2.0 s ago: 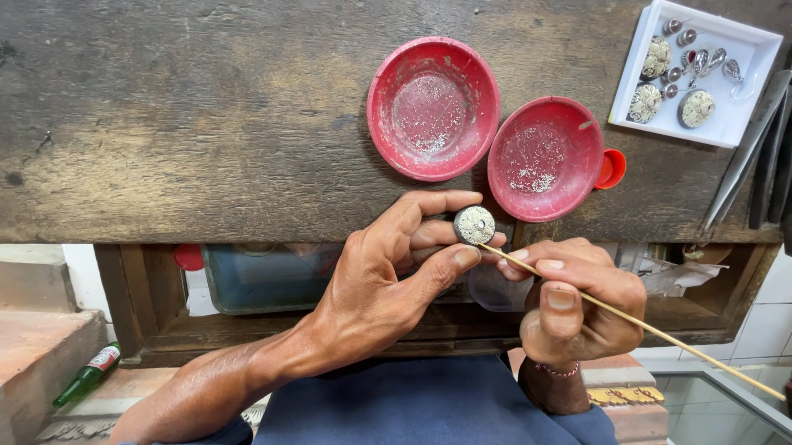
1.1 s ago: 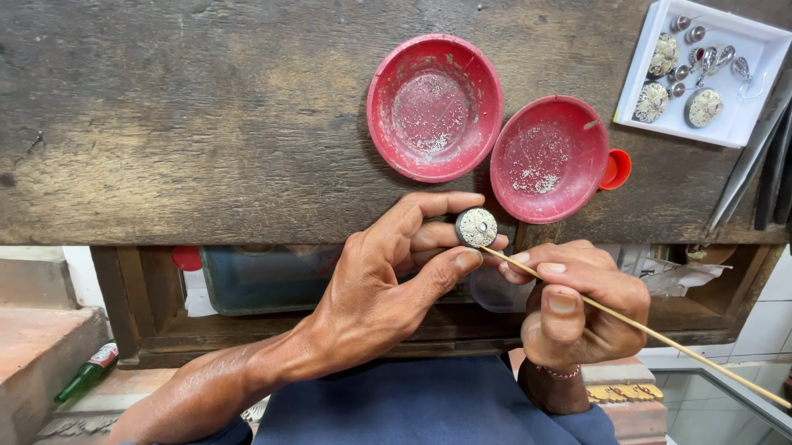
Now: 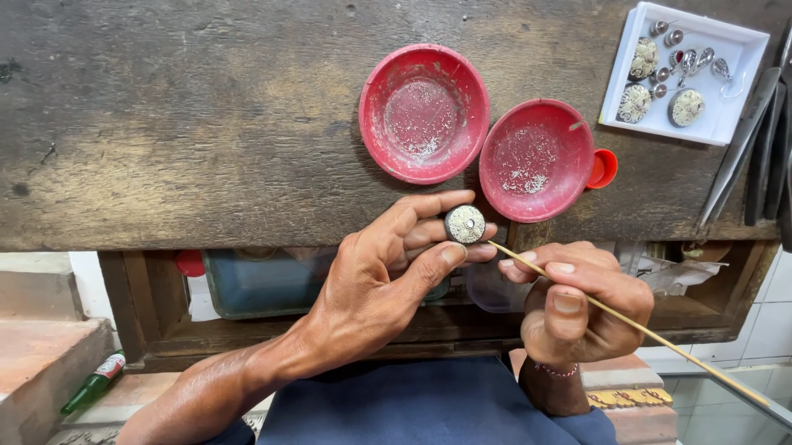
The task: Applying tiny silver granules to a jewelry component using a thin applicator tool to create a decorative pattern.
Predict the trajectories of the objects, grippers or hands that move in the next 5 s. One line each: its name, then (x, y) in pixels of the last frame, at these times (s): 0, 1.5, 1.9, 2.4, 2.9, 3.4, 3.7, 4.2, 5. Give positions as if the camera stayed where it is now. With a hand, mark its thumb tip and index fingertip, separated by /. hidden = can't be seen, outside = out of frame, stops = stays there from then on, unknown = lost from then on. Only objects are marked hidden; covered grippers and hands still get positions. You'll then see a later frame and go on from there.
thin wooden applicator stick: (634, 323) (739, 269) (735, 266) (736, 270) (700, 297) (642, 313) (641, 313) (639, 311) (632, 311)
left hand: (459, 249)/(471, 199) (467, 270)/(464, 218) (470, 272)/(466, 220) (473, 272)/(467, 221) (470, 261)/(467, 213) (468, 262)/(463, 215) (470, 260)/(463, 213) (464, 256)/(472, 206) (463, 258)/(466, 209)
right hand: (567, 285)/(559, 268) (665, 208)/(665, 205) (658, 204)/(656, 197) (665, 207)/(663, 200) (645, 265)/(637, 248) (570, 279)/(562, 267) (565, 278)/(550, 263) (566, 278)/(552, 259) (565, 278)/(544, 260)

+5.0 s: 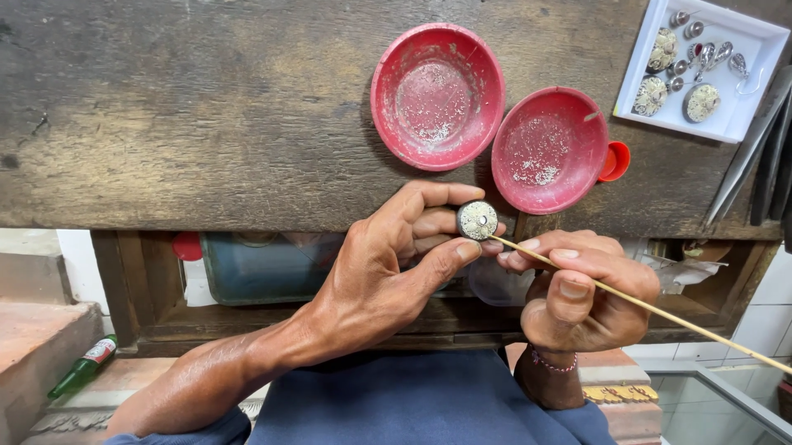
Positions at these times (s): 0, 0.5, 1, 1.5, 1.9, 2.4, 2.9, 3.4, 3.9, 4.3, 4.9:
thin wooden applicator stick: (645, 305) (640, 306) (637, 303) (635, 303) (637, 309) (640, 312) (788, 288) (763, 255) stops
right hand: (577, 271)/(555, 252) (567, 270)/(550, 253) (562, 269)/(548, 255) (563, 267)/(555, 253) (563, 269)/(560, 256) (563, 270)/(562, 259) (716, 233)/(704, 219) (687, 188)/(677, 186) stops

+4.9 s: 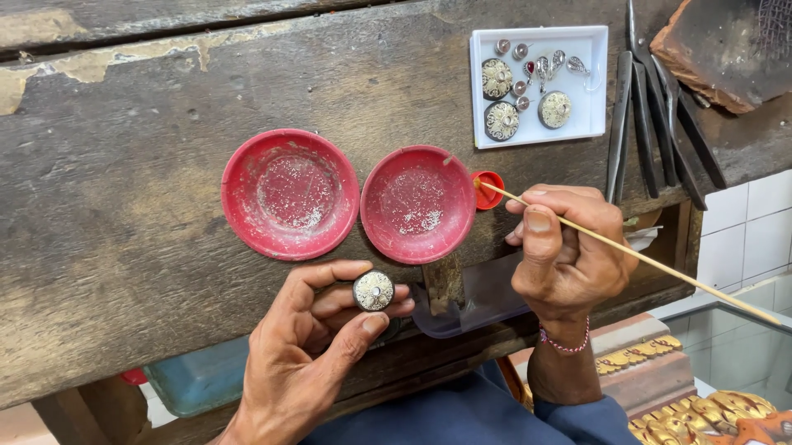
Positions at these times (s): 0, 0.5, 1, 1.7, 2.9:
thin wooden applicator stick: (629, 251) (637, 252) (537, 336) (520, 339) (517, 339)
right hand: (546, 205)/(543, 202) (572, 227)/(564, 220) (468, 320)/(465, 300) (449, 320)/(451, 302) (450, 320)/(451, 303)

